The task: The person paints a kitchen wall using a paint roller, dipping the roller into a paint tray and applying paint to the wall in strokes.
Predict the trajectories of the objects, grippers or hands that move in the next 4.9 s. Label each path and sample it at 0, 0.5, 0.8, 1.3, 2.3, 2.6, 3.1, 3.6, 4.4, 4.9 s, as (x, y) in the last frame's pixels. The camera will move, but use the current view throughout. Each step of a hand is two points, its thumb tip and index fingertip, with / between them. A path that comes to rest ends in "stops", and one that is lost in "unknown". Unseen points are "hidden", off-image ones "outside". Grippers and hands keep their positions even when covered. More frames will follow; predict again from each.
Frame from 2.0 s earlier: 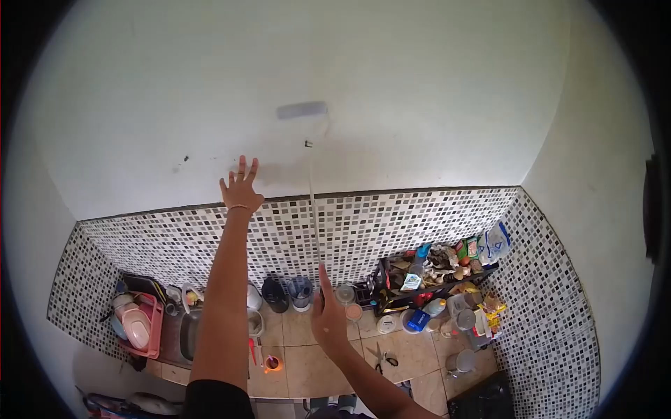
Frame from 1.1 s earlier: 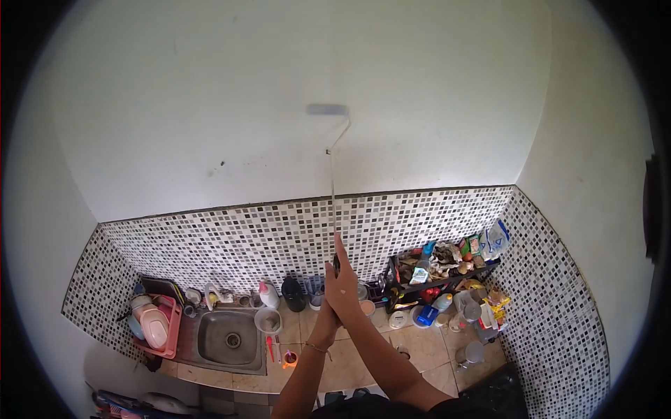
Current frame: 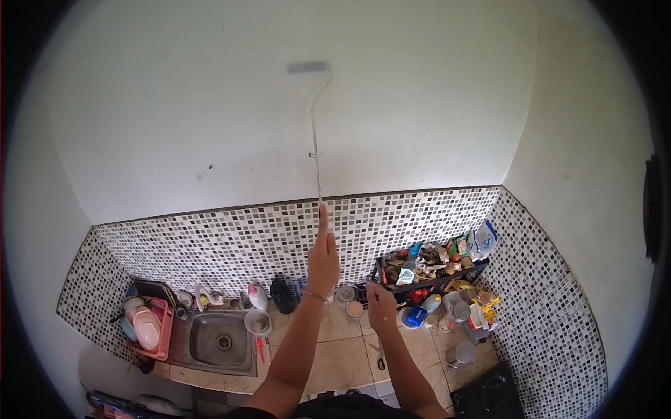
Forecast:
long-handled paint roller: (317, 159) (320, 205) (317, 118) (334, 183) (306, 137) (311, 145) (308, 57) (326, 108) (327, 22) (294, 24)
left hand: (330, 239)/(322, 211) (333, 286)/(324, 262) (327, 192)/(316, 162) (354, 256)/(341, 231) (316, 207)/(305, 177) (323, 216)/(310, 186) (311, 119)/(303, 86) (344, 184)/(328, 148) (311, 136)/(328, 130) (255, 180)/(270, 175)
right hand: (371, 290)/(369, 285) (361, 296)/(358, 295) (366, 270)/(361, 267) (382, 300)/(377, 297) (371, 299)/(366, 298) (371, 312)/(366, 310) (381, 306)/(376, 304) (369, 295)/(371, 287) (308, 90)/(328, 87) (265, 69)/(273, 87)

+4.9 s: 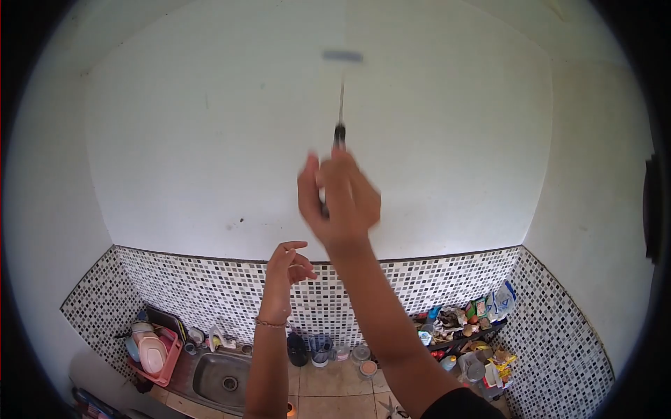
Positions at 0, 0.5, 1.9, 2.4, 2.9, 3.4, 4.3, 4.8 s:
long-handled paint roller: (341, 117) (350, 171) (342, 197) (349, 196) (348, 277) (342, 285) (349, 125) (341, 176)
left hand: (292, 249)/(305, 245) (288, 266)/(304, 269) (306, 301)/(321, 304) (322, 300)/(338, 302) (357, 302)/(370, 301) (346, 315)/(355, 318) (353, 136)/(354, 144) (346, 202)/(341, 204)
right hand: (312, 158)/(320, 179) (343, 229)/(350, 247) (327, 273)/(331, 284) (338, 273)/(344, 286) (338, 365)/(346, 372) (344, 356)/(331, 366) (360, 181)/(348, 202) (344, 248)/(333, 264)

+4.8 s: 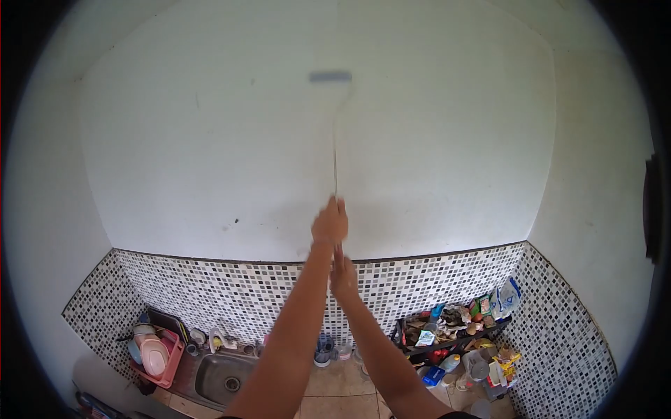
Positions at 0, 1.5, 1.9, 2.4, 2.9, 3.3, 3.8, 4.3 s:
long-handled paint roller: (335, 173) (330, 31) (323, 139) (316, 32) (322, 69) (339, 106) (327, 17) (321, 7)
left hand: (341, 201)/(337, 203) (295, 219)/(270, 178) stops
right hand: (340, 250)/(329, 266) (338, 75)/(343, 47) (330, 202)/(340, 165) (329, 69)/(333, 45) (329, 122)/(335, 85) (353, 165)/(356, 130) (343, 40)/(341, 23) (324, 26)/(329, 12)

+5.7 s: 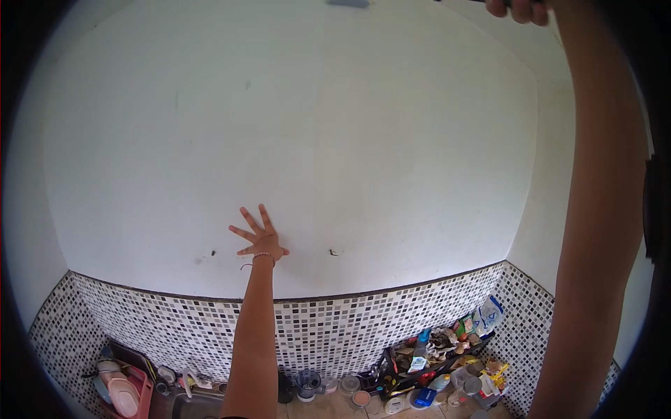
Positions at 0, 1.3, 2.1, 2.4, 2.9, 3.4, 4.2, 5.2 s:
long-handled paint roller: (446, 1) (456, 45) (382, 196) (354, 278) (353, 238) (350, 285) (340, 249) (323, 327)
right hand: (484, 32)/(471, 23) (495, 45)/(484, 43) (395, 248)/(388, 279) (359, 336)/(357, 357) (354, 297)/(352, 322) (354, 343)/(354, 365) (350, 306)/(344, 336) (327, 374)/(323, 393)

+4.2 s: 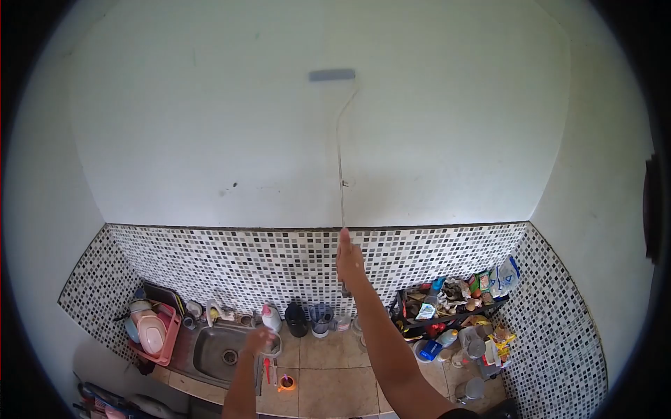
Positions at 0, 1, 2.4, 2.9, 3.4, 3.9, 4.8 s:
long-handled paint roller: (341, 176) (331, 256) (350, 216) (435, 134) (435, 164) (440, 28) (435, 56)
left hand: (267, 334)/(271, 332) (291, 374)/(292, 370) (292, 373)/(293, 369) (297, 376)/(297, 369) (298, 372)/(299, 367) (293, 378)/(293, 374) (277, 382)/(277, 378)
right hand: (346, 231)/(341, 262) (328, 303)/(323, 323) (345, 264)/(337, 294) (439, 173)/(434, 155) (448, 210)/(439, 197) (462, 57)/(443, 54) (456, 79)/(437, 75)

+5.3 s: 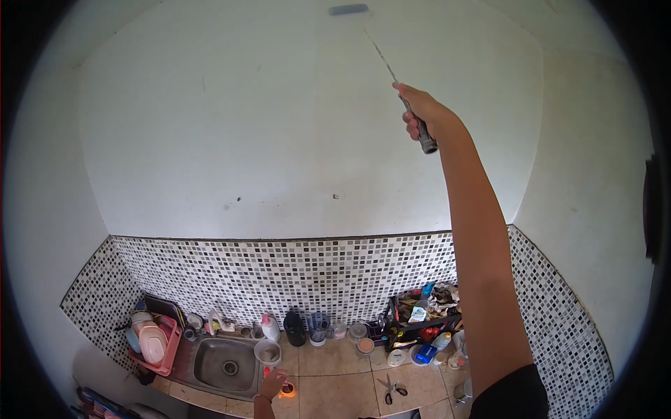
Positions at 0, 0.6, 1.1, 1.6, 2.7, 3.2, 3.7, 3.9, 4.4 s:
long-handled paint roller: (392, 75) (406, 79) (400, 79) (401, 77) (400, 116) (390, 53) (378, 14) (380, 45) (372, 19)
left hand: (283, 375)/(284, 372) (281, 379)/(282, 376) (299, 375)/(300, 372) (285, 384)/(285, 381) (289, 392)/(291, 390) (296, 386)/(295, 380) (275, 386)/(269, 381) (276, 392)/(271, 390) (273, 380)/(269, 379)
right hand: (401, 85)/(397, 97) (418, 100)/(410, 104) (410, 98)/(406, 110) (410, 97)/(406, 104) (409, 141)/(401, 153) (393, 71)/(390, 82) (382, 23)/(379, 47) (381, 62)/(379, 85) (368, 28)/(361, 47)

